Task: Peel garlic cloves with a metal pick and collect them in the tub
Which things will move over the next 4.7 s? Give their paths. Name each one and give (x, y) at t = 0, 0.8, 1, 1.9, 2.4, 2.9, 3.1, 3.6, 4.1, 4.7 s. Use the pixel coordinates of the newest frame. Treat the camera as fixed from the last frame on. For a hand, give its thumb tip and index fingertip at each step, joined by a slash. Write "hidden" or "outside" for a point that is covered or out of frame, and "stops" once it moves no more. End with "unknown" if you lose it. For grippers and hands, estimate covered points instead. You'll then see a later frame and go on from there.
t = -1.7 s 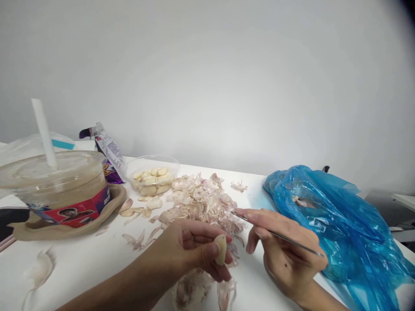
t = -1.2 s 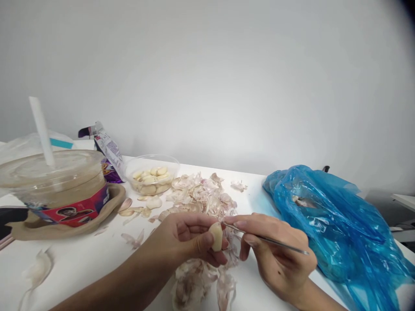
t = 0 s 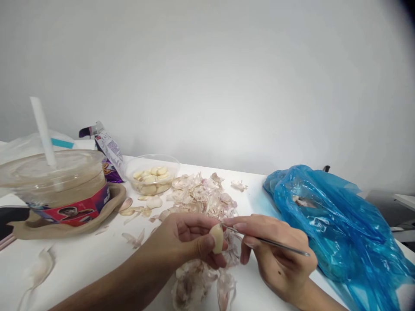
metal pick: (266, 240) (265, 239) (267, 244) hidden hidden (258, 239) (254, 239) (254, 250) (256, 248) (240, 259)
garlic clove: (217, 238) (216, 238) (215, 234) (207, 217) (207, 217) (211, 224) (213, 227) (211, 226) (209, 223) (206, 220)
left hand: (229, 239)/(231, 237) (228, 239)/(233, 231) (227, 235)/(227, 229) (215, 227)/(210, 219) (215, 225)/(209, 218) (226, 235)/(219, 222) (227, 243)/(220, 222) (223, 248)/(217, 226) (221, 243)/(213, 221) (218, 233)/(207, 219)
right hand: (248, 239)/(237, 230) (247, 240)/(235, 232) (246, 246)/(235, 235) (222, 259)/(203, 237) (219, 273)/(196, 254) (240, 242)/(235, 225) (239, 239)/(234, 228) (235, 249)/(232, 240) (238, 248)/(235, 238) (231, 253)/(214, 252)

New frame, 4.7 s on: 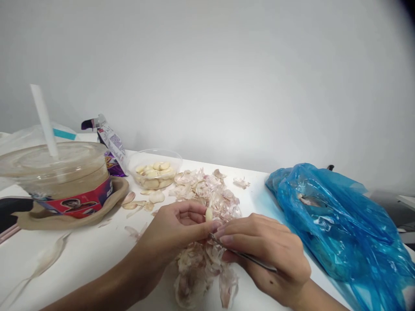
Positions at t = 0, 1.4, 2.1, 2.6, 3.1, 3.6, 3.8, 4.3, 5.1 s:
metal pick: (246, 256) (245, 261) (243, 264) (243, 263) (245, 266) (242, 264) (242, 266) stops
right hand: (236, 249)/(220, 248) (231, 253)/(219, 255) (229, 259)/(220, 257) (224, 261)/(219, 253) (228, 259)/(219, 257) (231, 257)/(216, 257) (232, 259)/(216, 259) (227, 260)/(215, 259) (225, 260)/(214, 261)

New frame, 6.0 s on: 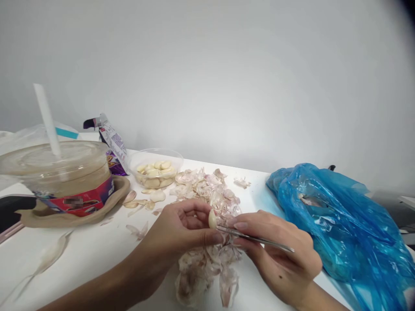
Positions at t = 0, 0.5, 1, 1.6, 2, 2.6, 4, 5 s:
metal pick: (255, 238) (258, 243) (259, 241) (260, 240) (262, 238) (256, 224) (262, 223) (259, 229)
left hand: (226, 239)/(218, 218) (225, 248)/(212, 223) (225, 247)/(210, 225) (225, 247)/(213, 225) (227, 251)/(217, 227) (227, 240)/(222, 221) (230, 233)/(233, 211) (227, 226)/(235, 208)
right hand: (236, 238)/(237, 232) (237, 243)/(238, 235) (240, 238)/(241, 234) (243, 237)/(242, 232) (245, 237)/(244, 230) (242, 227)/(242, 221) (246, 225)/(247, 216) (243, 230)/(241, 223)

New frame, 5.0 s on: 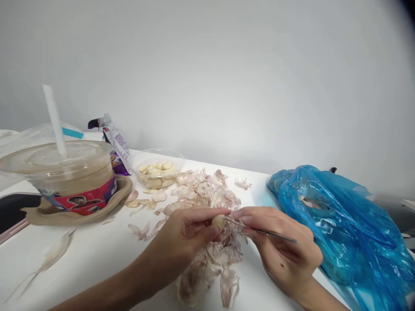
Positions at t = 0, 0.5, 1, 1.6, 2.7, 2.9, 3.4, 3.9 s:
metal pick: (261, 230) (263, 226) (262, 213) (260, 201) (253, 195) (253, 196) (244, 202) hidden
garlic clove: (219, 223) (221, 225) (221, 223) (221, 225) (213, 202) (206, 194) (206, 202) hidden
left hand: (229, 226)/(237, 209) (231, 229)/(239, 214) (229, 224)/(228, 220) (229, 228)/(227, 222) (213, 201)/(212, 199) (208, 197)/(210, 195) (207, 207)/(204, 209) unknown
right hand: (245, 230)/(243, 224) (250, 225)/(245, 221) (255, 213)/(249, 214) (258, 200)/(254, 202) (250, 198)/(242, 191) (250, 199)/(241, 191) (237, 205)/(233, 210) (231, 211)/(223, 212)

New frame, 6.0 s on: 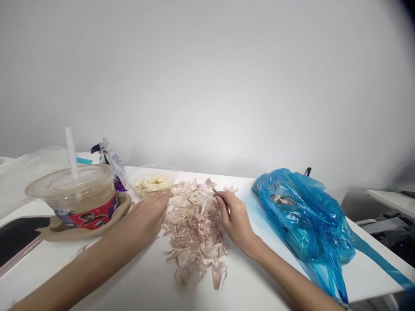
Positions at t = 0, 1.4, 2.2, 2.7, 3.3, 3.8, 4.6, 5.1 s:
metal pick: (217, 194) (221, 193) (210, 211) (217, 209) (212, 212) (212, 215) stops
right hand: (219, 199)/(214, 201) (218, 198)/(213, 202) (213, 214)/(207, 210) (214, 213)/(210, 209) (214, 216)/(208, 211) (215, 218)/(206, 216) stops

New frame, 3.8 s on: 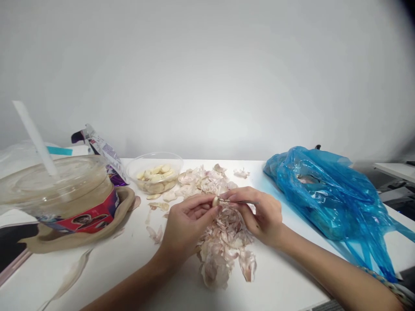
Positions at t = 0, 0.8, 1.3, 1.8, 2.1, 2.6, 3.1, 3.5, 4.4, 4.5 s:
garlic clove: (215, 201) (216, 201) (215, 200) (215, 199) (216, 197) (215, 195) (214, 192) stops
left hand: (222, 208)/(218, 198) (223, 209)/(218, 199) (222, 206)/(216, 197) (222, 206)/(216, 191) (222, 205)/(216, 191) (220, 203)/(214, 188) (214, 198)/(211, 185) (212, 195)/(212, 185) stops

